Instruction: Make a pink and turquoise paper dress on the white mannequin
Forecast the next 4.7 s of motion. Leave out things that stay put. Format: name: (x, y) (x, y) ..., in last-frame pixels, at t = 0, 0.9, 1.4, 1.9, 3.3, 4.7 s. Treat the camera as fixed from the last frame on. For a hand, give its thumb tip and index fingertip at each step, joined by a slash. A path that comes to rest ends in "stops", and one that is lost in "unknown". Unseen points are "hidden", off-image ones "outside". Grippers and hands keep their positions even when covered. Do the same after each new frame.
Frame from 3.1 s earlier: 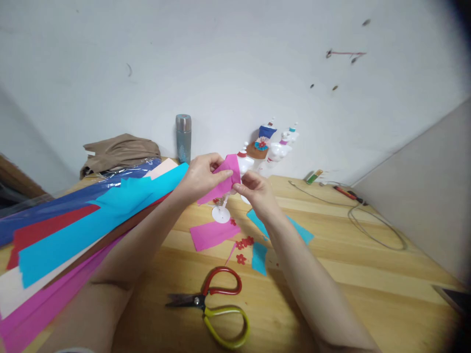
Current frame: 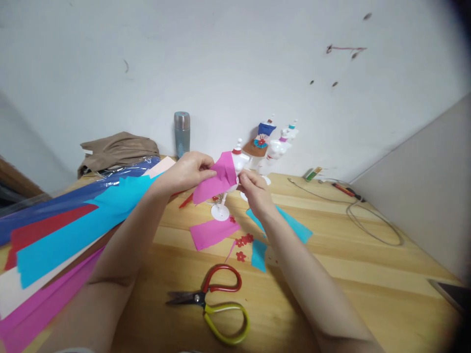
pink crepe paper sheet with folded edge: (217, 179) (219, 176) (197, 221) stops
white mannequin with red collar: (233, 173) (234, 175) (232, 183) stops
left hand: (216, 174)/(210, 179) (221, 163)/(224, 154) (218, 151)/(221, 154) (261, 179)/(261, 201) (279, 189)/(267, 179) (279, 191)/(263, 185)
right hand: (238, 173)/(233, 181) (234, 180)/(232, 171) (257, 172)/(257, 166) (285, 213)/(284, 211) (350, 193)/(315, 192) (331, 203)/(323, 195)

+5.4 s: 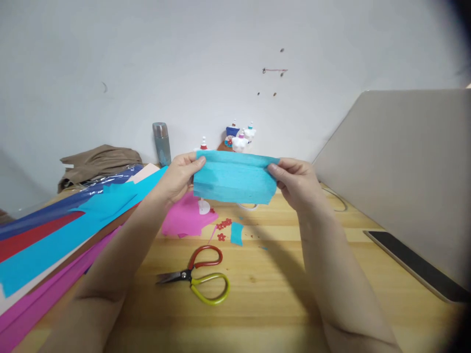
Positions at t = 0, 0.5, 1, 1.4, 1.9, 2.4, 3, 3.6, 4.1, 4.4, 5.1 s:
pink crepe paper sheet with folded edge: (183, 216) (183, 216) (183, 216) (167, 199) (160, 174) (168, 189) (169, 185) (175, 175) (169, 174) (167, 170) (127, 143)
white mannequin with red collar: (204, 176) (204, 176) (204, 176) (205, 175) (201, 180) (203, 169) (241, 205) (268, 283) (266, 292) (263, 292) (237, 158)
turquoise crepe paper sheet: (235, 176) (262, 227) (249, 224) stops
left hand: (217, 158)/(214, 165) (176, 189)/(170, 194) unknown
right hand: (265, 163)/(271, 175) (265, 208)/(268, 210) (206, 199)/(206, 193) (201, 197)/(204, 205) (201, 202)/(206, 205) (195, 202)/(202, 201) (225, 186)/(222, 183) (217, 191)/(215, 193) (216, 274)/(210, 272) (213, 296)/(223, 301) (209, 187)/(214, 196)

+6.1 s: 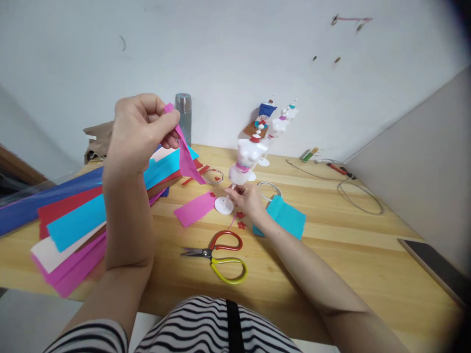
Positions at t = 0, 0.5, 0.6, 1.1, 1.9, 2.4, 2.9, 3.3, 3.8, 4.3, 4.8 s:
pink crepe paper sheet with folded edge: (185, 154) (189, 160) (190, 160) (195, 163) (201, 167) (212, 171) (222, 184) (214, 175) (213, 174) (212, 164) (223, 154)
left hand: (177, 120)/(173, 126) (186, 118)/(179, 127) (186, 119)/(180, 128) (194, 122)/(187, 132) (198, 118)/(187, 131) (203, 123)/(197, 135) (203, 120)/(189, 136) (198, 133)/(194, 128) (196, 133)/(197, 115) (201, 125)/(202, 110) (223, 112)/(230, 102)
right hand: (223, 186)/(231, 196) (221, 192)/(231, 198) (224, 191)/(236, 198) (244, 182)/(251, 177) (238, 183)/(237, 174) (227, 194)/(229, 200) (243, 190)/(248, 198) (244, 187)/(250, 192) (249, 183)/(256, 192) (240, 188)/(249, 195) (239, 185)/(245, 191)

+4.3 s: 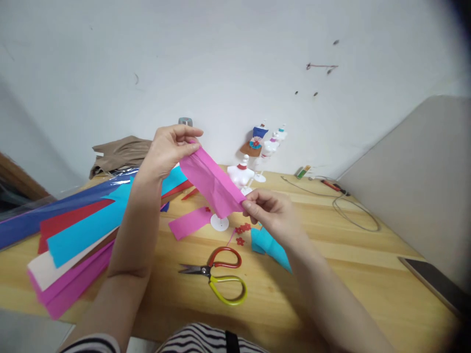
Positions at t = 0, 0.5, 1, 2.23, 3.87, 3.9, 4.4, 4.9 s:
pink crepe paper sheet with folded edge: (211, 180) (222, 171) (226, 174) (221, 194) (223, 198) (223, 198) (223, 198) (219, 193)
left hand: (202, 147)/(203, 134) (221, 136)/(227, 128) (225, 140)/(232, 136) (227, 173)/(240, 172) (246, 178)/(242, 183) (247, 178)/(242, 183) unknown

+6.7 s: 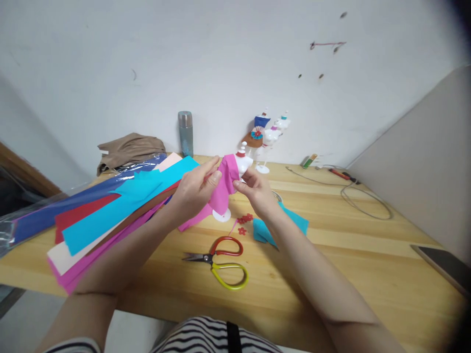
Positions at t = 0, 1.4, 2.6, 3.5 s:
left hand: (220, 170)/(226, 161) (234, 179)/(232, 171) (224, 166)/(225, 175) (221, 163)/(223, 156)

